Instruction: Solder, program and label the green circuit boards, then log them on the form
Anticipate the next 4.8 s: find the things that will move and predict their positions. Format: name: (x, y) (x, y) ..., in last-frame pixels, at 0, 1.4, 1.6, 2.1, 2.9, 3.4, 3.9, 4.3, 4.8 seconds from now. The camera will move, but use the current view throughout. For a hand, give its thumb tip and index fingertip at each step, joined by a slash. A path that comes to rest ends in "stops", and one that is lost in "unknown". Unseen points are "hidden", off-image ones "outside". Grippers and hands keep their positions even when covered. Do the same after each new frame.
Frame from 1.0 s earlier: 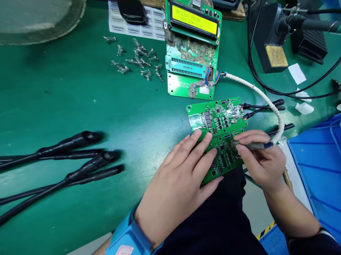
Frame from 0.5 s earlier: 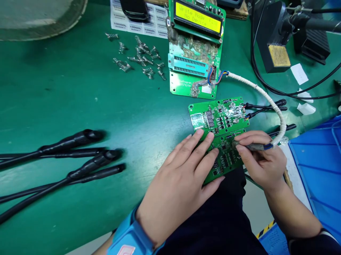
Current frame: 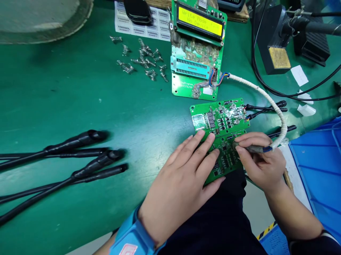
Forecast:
programming probe with white cable: (256, 149) (246, 148) (246, 147) (245, 149) (250, 149) stops
green circuit board with black cables: (226, 157) (219, 156) (218, 155) (218, 154) hidden hidden hidden hidden hidden
left hand: (222, 174)/(220, 153) (217, 176)/(219, 153) (217, 177)/(219, 154) (219, 178)/(219, 155) (248, 155)/(261, 143) stops
right hand: (238, 149)/(239, 148) (236, 149)/(233, 145) stops

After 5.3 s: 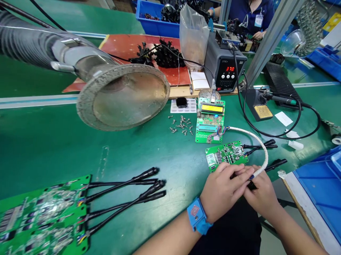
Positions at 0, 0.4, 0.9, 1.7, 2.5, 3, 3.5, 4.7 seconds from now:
green circuit board with black cables: (42, 238) (42, 238) (42, 238) (42, 238) (42, 238) (42, 238) (42, 238) outside
left hand: (247, 183)/(255, 172) (247, 182)/(254, 172) (247, 182)/(254, 172) (247, 182)/(255, 172) (258, 190)/(260, 173) unknown
right hand: (244, 180)/(238, 175) (245, 181)/(237, 175) (244, 180)/(237, 173) (244, 179)/(238, 173) (247, 175)/(242, 168) unknown

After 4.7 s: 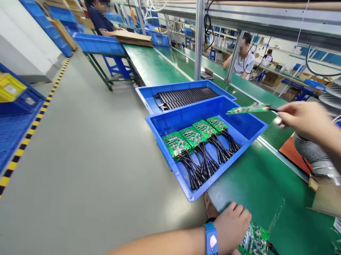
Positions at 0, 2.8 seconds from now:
left hand: (248, 248)/(248, 220) outside
right hand: (267, 109)/(266, 116) outside

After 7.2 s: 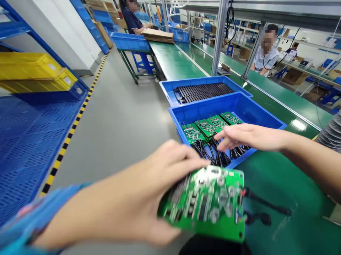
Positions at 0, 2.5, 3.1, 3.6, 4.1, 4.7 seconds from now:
green circuit board with black cables: (205, 202) hidden outside outside outside outside

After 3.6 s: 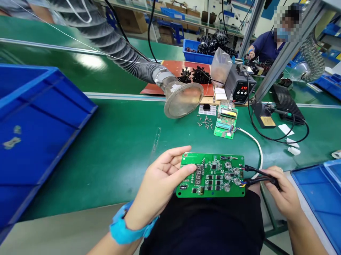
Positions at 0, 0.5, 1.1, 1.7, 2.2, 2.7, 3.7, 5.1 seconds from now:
green circuit board with black cables: (212, 175) (210, 175) (212, 170) (207, 160) (211, 157) (212, 158) (212, 157) (207, 157)
soldering iron: (280, 112) (280, 112) (280, 112) (280, 112) (287, 107) (265, 176) (255, 179) (262, 156)
left hand: (197, 165)/(191, 149) (197, 163)/(190, 150) (199, 160)/(191, 149) (201, 160)/(194, 154) (210, 158)/(211, 161) (213, 157)/(213, 162) (213, 157)/(210, 162) (200, 139)/(200, 143)
right hand: (266, 182)/(260, 173) (266, 183)/(260, 173) (262, 177)/(257, 166) (274, 116)/(275, 114) (293, 110)/(293, 111) (254, 176)/(252, 168) (245, 179)/(241, 169) (266, 162)/(264, 156)

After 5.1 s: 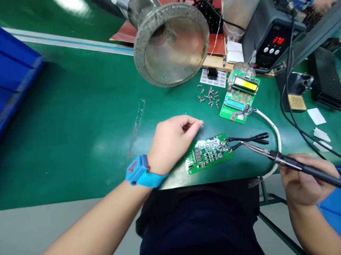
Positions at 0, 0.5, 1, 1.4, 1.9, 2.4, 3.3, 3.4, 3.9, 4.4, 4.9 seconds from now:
programming probe with white cable: (255, 182) (255, 182) (255, 182) (255, 182) (255, 182) (255, 182) (255, 182) (255, 182) (251, 182) (256, 165) (263, 144)
green circuit board with black cables: (209, 153) (209, 153) (208, 157) (198, 160) (207, 171) (223, 167) (226, 152) (223, 155) (222, 152) (217, 154) (233, 152)
soldering iron: (298, 166) outside (323, 90) stops
small metal spring: (202, 125) (203, 97) hidden hidden hidden hidden hidden hidden hidden hidden hidden
left hand: (200, 124)/(200, 129) (201, 93)/(201, 95) (198, 179)/(198, 146) (180, 139)/(180, 166) (179, 141)/(181, 179) (193, 154)/(200, 153) (193, 159)/(204, 158) (193, 169)/(204, 159) (205, 168)/(199, 162) (200, 170)/(195, 167) (227, 159)/(229, 151)
right hand: (298, 172)/(298, 163) outside unknown

